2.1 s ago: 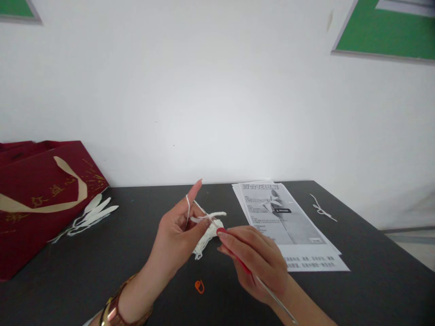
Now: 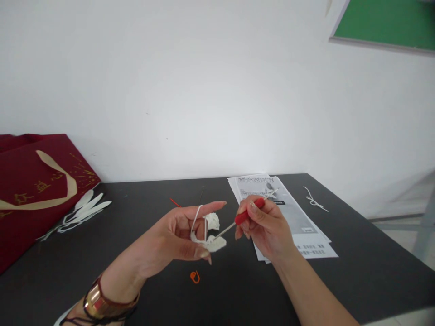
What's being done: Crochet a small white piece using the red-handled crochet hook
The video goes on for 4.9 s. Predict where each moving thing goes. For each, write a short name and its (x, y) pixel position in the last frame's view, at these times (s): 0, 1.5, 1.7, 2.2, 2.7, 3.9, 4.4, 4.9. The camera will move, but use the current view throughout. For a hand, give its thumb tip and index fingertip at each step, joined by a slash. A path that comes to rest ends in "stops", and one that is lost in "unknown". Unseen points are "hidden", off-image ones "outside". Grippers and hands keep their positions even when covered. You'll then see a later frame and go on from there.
red-handled crochet hook: (249, 211) (252, 215) (251, 215) (242, 212) (242, 211) (239, 211) (238, 208) (238, 207)
small white crochet piece: (214, 244) (214, 248) (214, 248) (215, 244) (215, 246) (212, 231) (211, 218) (212, 213)
left hand: (211, 253)/(223, 206) (209, 253)/(225, 208) (208, 254)/(224, 209) (210, 254)/(225, 205) (206, 255)/(223, 208) (205, 239)/(215, 193) (210, 224)/(218, 193) (213, 214)/(203, 183)
right hand: (247, 203)/(242, 214) (249, 209)/(245, 217) (249, 209)/(244, 218) (241, 202)/(236, 216) (240, 199)/(235, 214) (237, 200)/(231, 210) (237, 198)/(229, 207) (237, 198)/(230, 206)

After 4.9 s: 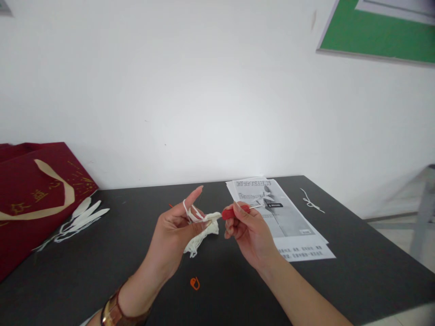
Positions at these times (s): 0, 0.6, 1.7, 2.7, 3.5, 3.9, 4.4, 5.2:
red-handled crochet hook: (235, 212) (224, 215) (229, 212) (228, 215) (228, 216) (228, 214) (232, 223) (236, 226)
small white crochet piece: (211, 219) (203, 210) (208, 221) (209, 225) (209, 221) (210, 214) (209, 212) (204, 220)
left hand: (211, 220)/(201, 190) (200, 210)/(177, 185) (204, 218)/(205, 187) (205, 218)/(203, 187) (209, 220)/(201, 184) (211, 213)/(189, 182) (209, 214)/(182, 185) (200, 223)/(193, 180)
right hand: (234, 203)/(227, 211) (226, 210)/(219, 211) (228, 206)/(223, 210) (227, 209)/(222, 214) (224, 212)/(219, 213) (226, 208)/(221, 208) (226, 222)/(220, 217) (229, 228)/(225, 222)

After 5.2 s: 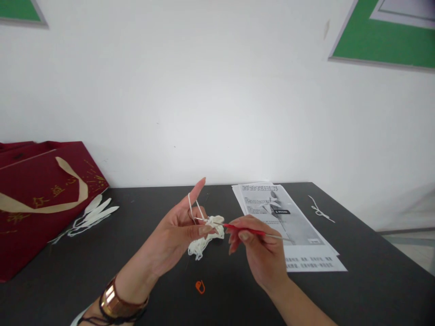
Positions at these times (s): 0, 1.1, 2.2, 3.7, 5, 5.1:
red-handled crochet hook: (246, 231) (263, 232) (247, 216) (249, 227) stops
small white crochet piece: (214, 223) (213, 244) (219, 223) (214, 235) (210, 258) (211, 257)
left hand: (210, 225)/(204, 182) (201, 250)/(220, 202) (222, 230)/(217, 192) (203, 240)/(215, 192) (193, 265)/(221, 221) (194, 264)/(220, 221)
right hand: (239, 232)/(235, 226) (259, 235)/(252, 233) (245, 210)/(237, 214) (247, 227)/(240, 225) (254, 221)/(248, 227) (252, 220)/(246, 227)

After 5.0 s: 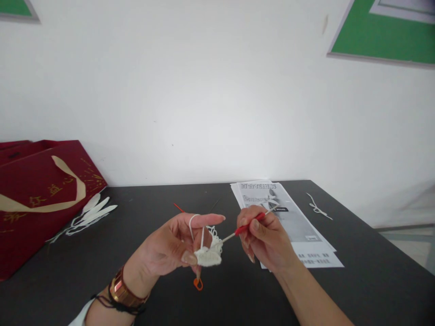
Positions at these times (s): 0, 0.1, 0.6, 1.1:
red-handled crochet hook: (249, 224) (249, 224) (244, 225) (235, 223)
small white crochet piece: (208, 256) (209, 255) (219, 248) (219, 241)
left hand: (191, 263)/(219, 220) (192, 262)/(218, 220) (204, 258)/(225, 218) (213, 249)/(224, 207)
right hand: (252, 219)/(246, 226) (250, 218)/(244, 225) (244, 218)/(237, 226) (236, 217)/(226, 220)

